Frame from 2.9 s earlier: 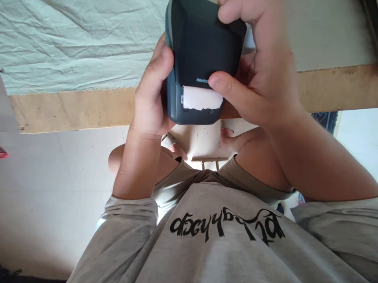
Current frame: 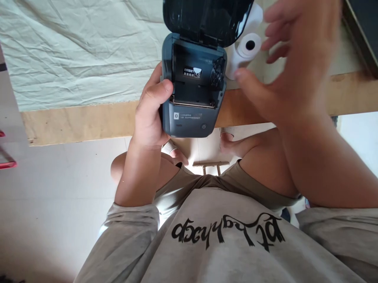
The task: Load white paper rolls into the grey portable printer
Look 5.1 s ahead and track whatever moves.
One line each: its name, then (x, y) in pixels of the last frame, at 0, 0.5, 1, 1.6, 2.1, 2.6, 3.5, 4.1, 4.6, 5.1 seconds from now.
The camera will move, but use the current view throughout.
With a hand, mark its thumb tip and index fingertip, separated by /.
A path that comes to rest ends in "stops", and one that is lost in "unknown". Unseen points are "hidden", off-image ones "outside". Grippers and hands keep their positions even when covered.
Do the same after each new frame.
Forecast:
white paper roll with narrow core: (243, 54) (242, 63) (244, 66) (249, 70) (248, 60) (204, 74) (197, 99) (192, 119) (186, 121) (192, 92)
left hand: (163, 75)/(186, 66) (160, 76)/(184, 67) (159, 78)/(185, 67) (161, 78)/(184, 69) (160, 75)/(183, 66) (184, 88)/(187, 68) (181, 112)/(173, 51) (174, 84)/(181, 65) (167, 77)/(173, 87) (173, 75)/(193, 72)
right hand: (245, 71)/(259, 30) (234, 85)/(238, 59) (238, 83)/(243, 52) (235, 90)/(246, 41) (236, 83)/(263, 16) (209, 85)/(208, 69) (282, 29)/outside (200, 101)/(199, 45) (203, 115)/(199, 44) (262, 8)/(249, 16)

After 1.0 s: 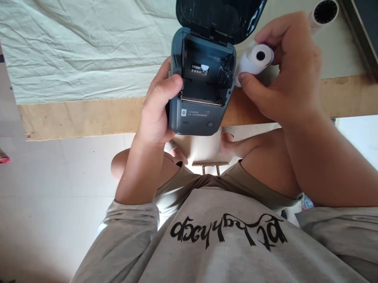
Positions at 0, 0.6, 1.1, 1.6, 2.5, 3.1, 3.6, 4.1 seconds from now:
white paper roll with narrow core: (254, 63) (258, 67) (260, 56) (216, 68) (205, 95) (201, 115) (194, 117) (203, 86)
left hand: (168, 71)/(194, 61) (170, 71)/(194, 63) (169, 68)/(192, 60) (193, 82)/(196, 63) (188, 109)/(181, 45) (184, 78)/(190, 59) (175, 70)/(182, 80) (183, 68)/(203, 66)
right hand: (245, 81)/(251, 50) (240, 89)/(255, 38) (243, 80)/(276, 11) (218, 81)/(217, 64) (300, 23)/outside (207, 97)/(209, 40) (211, 112)/(210, 37) outside/(262, 10)

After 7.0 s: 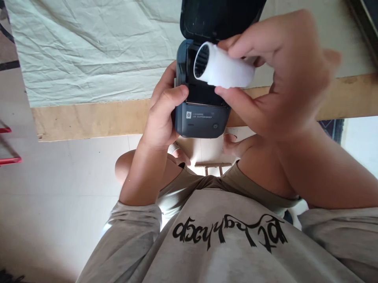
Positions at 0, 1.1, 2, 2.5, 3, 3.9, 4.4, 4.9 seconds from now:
white paper roll with wide core: (224, 68) (209, 116) (205, 116) (199, 113) (206, 89) (295, 37) (333, 14) (350, 17)
left hand: (184, 74)/(199, 66) (198, 98)/(191, 51) (176, 69)/(190, 79) (177, 81)/(181, 87) (185, 74)/(193, 73) (184, 77)/(203, 71) (180, 71)/(205, 66) (187, 73)/(200, 67)
right hand: (227, 88)/(229, 56) (233, 92)/(232, 48) (222, 97)/(216, 56) (219, 105)/(206, 47) unknown

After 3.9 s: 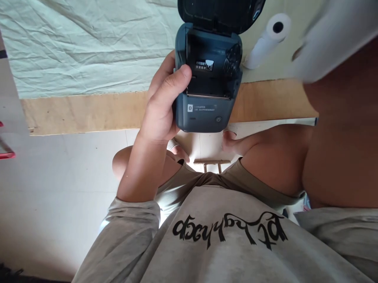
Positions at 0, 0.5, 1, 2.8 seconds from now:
white paper roll with wide core: (305, 24) (345, 1) outside hidden
white paper roll with narrow core: (267, 42) (267, 42) (268, 37) (211, 85)
left hand: (185, 64)/(205, 59) (180, 58)/(208, 54) (188, 59)/(202, 55) (203, 109)/(191, 28)

